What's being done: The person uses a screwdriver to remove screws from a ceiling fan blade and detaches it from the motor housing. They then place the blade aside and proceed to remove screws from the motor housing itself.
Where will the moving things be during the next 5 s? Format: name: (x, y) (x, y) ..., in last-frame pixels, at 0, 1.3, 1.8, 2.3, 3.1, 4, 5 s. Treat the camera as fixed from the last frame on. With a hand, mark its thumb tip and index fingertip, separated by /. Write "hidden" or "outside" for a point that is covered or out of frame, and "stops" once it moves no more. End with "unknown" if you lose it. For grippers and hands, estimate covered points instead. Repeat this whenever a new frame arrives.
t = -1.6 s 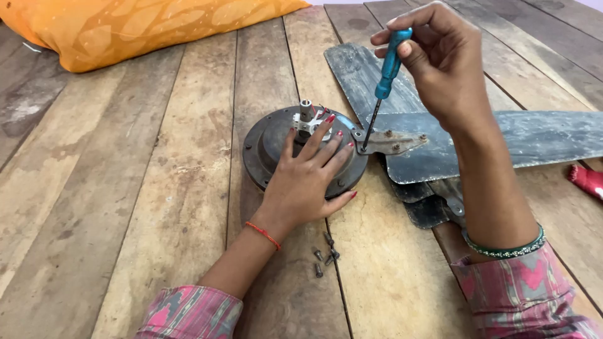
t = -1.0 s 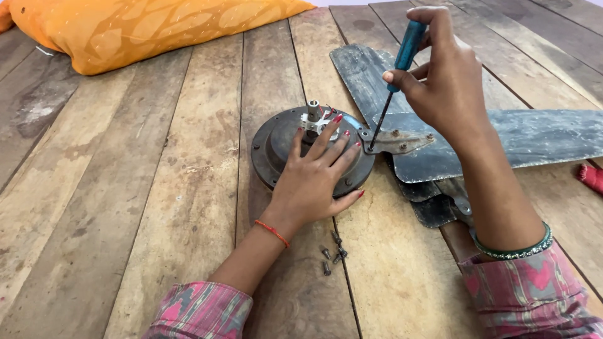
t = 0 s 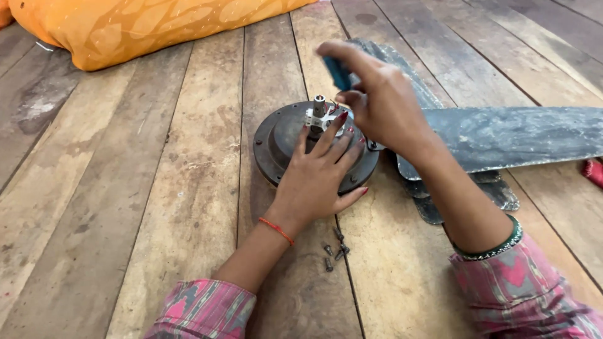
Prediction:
blue-handled screwdriver: (343, 83) (389, 74) (391, 77) (421, 57) (384, 129) (387, 128) (423, 80)
dusty gray fan blade with bracket: (516, 137) (516, 137) (516, 137) (516, 137) (506, 130) (507, 128) (517, 130)
right hand: (339, 93)/(322, 48) (379, 83)/(396, 15) (383, 83)/(397, 16) (415, 73)/(408, 41) (368, 140)/(377, 129) (378, 138)/(373, 125) (398, 84)/(416, 55)

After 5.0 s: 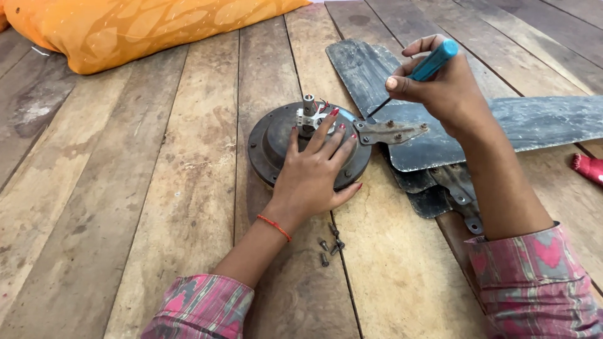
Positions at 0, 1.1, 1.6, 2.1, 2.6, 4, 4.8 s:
blue-handled screwdriver: (415, 77) (406, 72) (389, 72) (381, 73) (378, 77) (398, 68) (397, 76)
left hand: (358, 186)/(351, 139) (359, 185)/(350, 140) (359, 198)/(351, 140) (351, 194)/(350, 140) (348, 190)/(348, 139) (396, 98)/(388, 57) (417, 87)/(396, 74)
right hand: (391, 82)/(408, 54) (394, 69)/(408, 48) (373, 78)/(428, 3) (373, 87)/(403, 9) (371, 94)/(389, 15) (397, 48)/(421, 13) (406, 58)/(408, 35)

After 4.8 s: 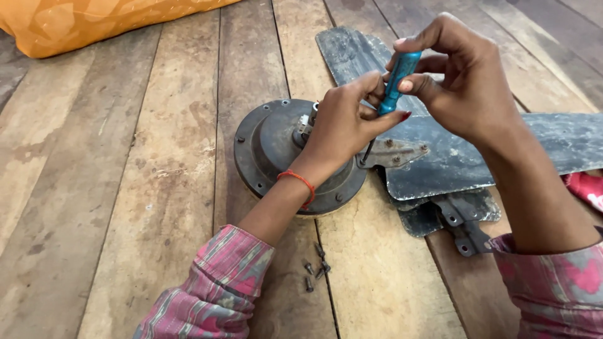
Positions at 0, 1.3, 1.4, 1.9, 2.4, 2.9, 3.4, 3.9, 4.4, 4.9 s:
blue-handled screwdriver: (389, 100) (381, 90) (381, 89) (379, 89) (379, 83) (381, 82) (376, 85) (382, 84) (379, 82) (375, 85)
left hand: (410, 113)/(388, 97) (398, 93)/(373, 85) (400, 93)/(373, 84) (395, 103)/(398, 95) (391, 95)/(371, 113) (388, 90)/(395, 75) (389, 93)/(377, 93) (390, 93)/(390, 78) (392, 93)/(374, 93) (390, 89)/(366, 91)
right hand: (399, 81)/(402, 57) (380, 70)/(380, 47) (383, 69)/(381, 48) (390, 58)/(392, 44) (383, 59)/(397, 38) (390, 54)/(403, 38) (374, 63)/(391, 36) (392, 59)/(394, 28) (375, 54)/(386, 17) (370, 60)/(402, 42)

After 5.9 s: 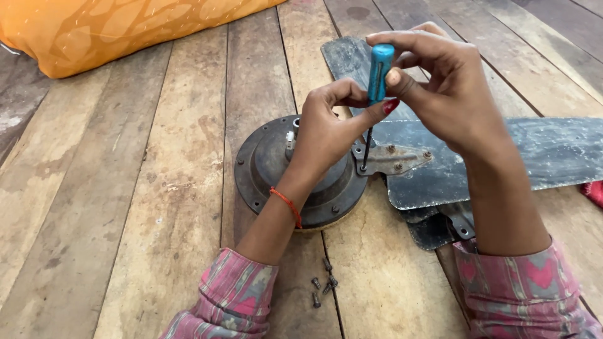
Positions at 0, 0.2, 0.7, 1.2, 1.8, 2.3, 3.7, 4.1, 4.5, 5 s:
blue-handled screwdriver: (375, 99) (379, 100) (379, 100) (379, 100) (375, 98) (387, 94) (385, 97) (385, 97) (379, 98) (385, 94)
left hand: (393, 109)/(371, 114) (398, 107)/(366, 116) (391, 110)/(385, 103) (391, 113)/(372, 114) (398, 105)/(369, 107) (387, 106)/(388, 99) (397, 106)/(389, 100) (403, 110)/(393, 101) (396, 102)/(381, 101) (393, 99)/(391, 95)
right hand: (379, 80)/(371, 43) (368, 82)/(373, 36) (387, 75)/(388, 45) (389, 77)/(370, 43) (368, 79)/(383, 54) (389, 70)/(385, 34) (404, 67)/(397, 43) (393, 71)/(399, 30) (387, 79)/(381, 43) (394, 66)/(398, 34)

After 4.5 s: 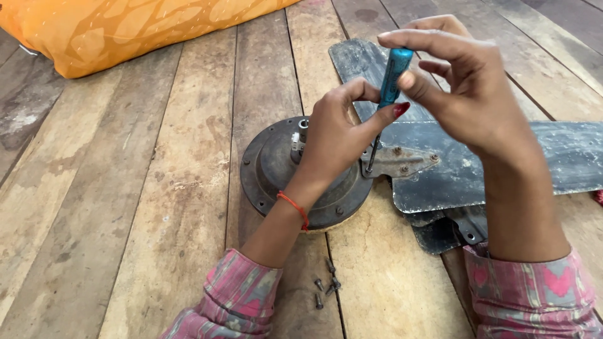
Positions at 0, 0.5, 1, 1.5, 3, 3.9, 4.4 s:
left hand: (405, 105)/(389, 105) (401, 103)/(400, 99) (405, 113)/(390, 103) (408, 105)/(396, 93) (404, 110)/(392, 106) (403, 114)/(389, 107) (400, 120)/(378, 116)
right hand: (396, 83)/(389, 47) (403, 70)/(407, 38) (397, 68)/(407, 28) (393, 72)/(399, 32) (397, 69)/(402, 38) (399, 74)/(413, 42) (395, 78)/(416, 40)

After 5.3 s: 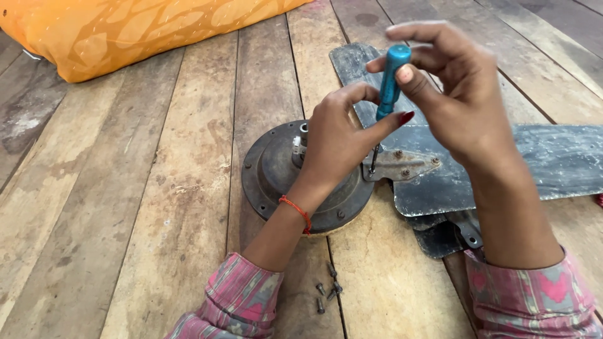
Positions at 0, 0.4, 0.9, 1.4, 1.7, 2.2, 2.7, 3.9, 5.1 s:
blue-handled screwdriver: (386, 105) (419, 89) (403, 128) (406, 150) (407, 159) (408, 172) (375, 250) (409, 284) (564, 171)
dusty gray fan blade with bracket: (535, 163) (535, 163) (535, 163) (557, 179) (551, 186) (550, 186) (531, 195) stops
left hand: (403, 121)/(379, 116) (412, 120)/(399, 103) (385, 135)/(382, 118) (335, 245)/(342, 217) (329, 256)/(340, 223) (311, 246)/(335, 219) (305, 248)/(332, 215) (312, 247)/(327, 213) (308, 248)/(319, 214)
right hand: (391, 77)/(392, 43) (442, 39)/(443, 11) (372, 125)/(386, 109) (417, 186)/(406, 172) (403, 192)/(394, 181) (382, 182)/(387, 167) (377, 231)/(366, 233) (366, 291)/(353, 271) (531, 183)/(562, 194)

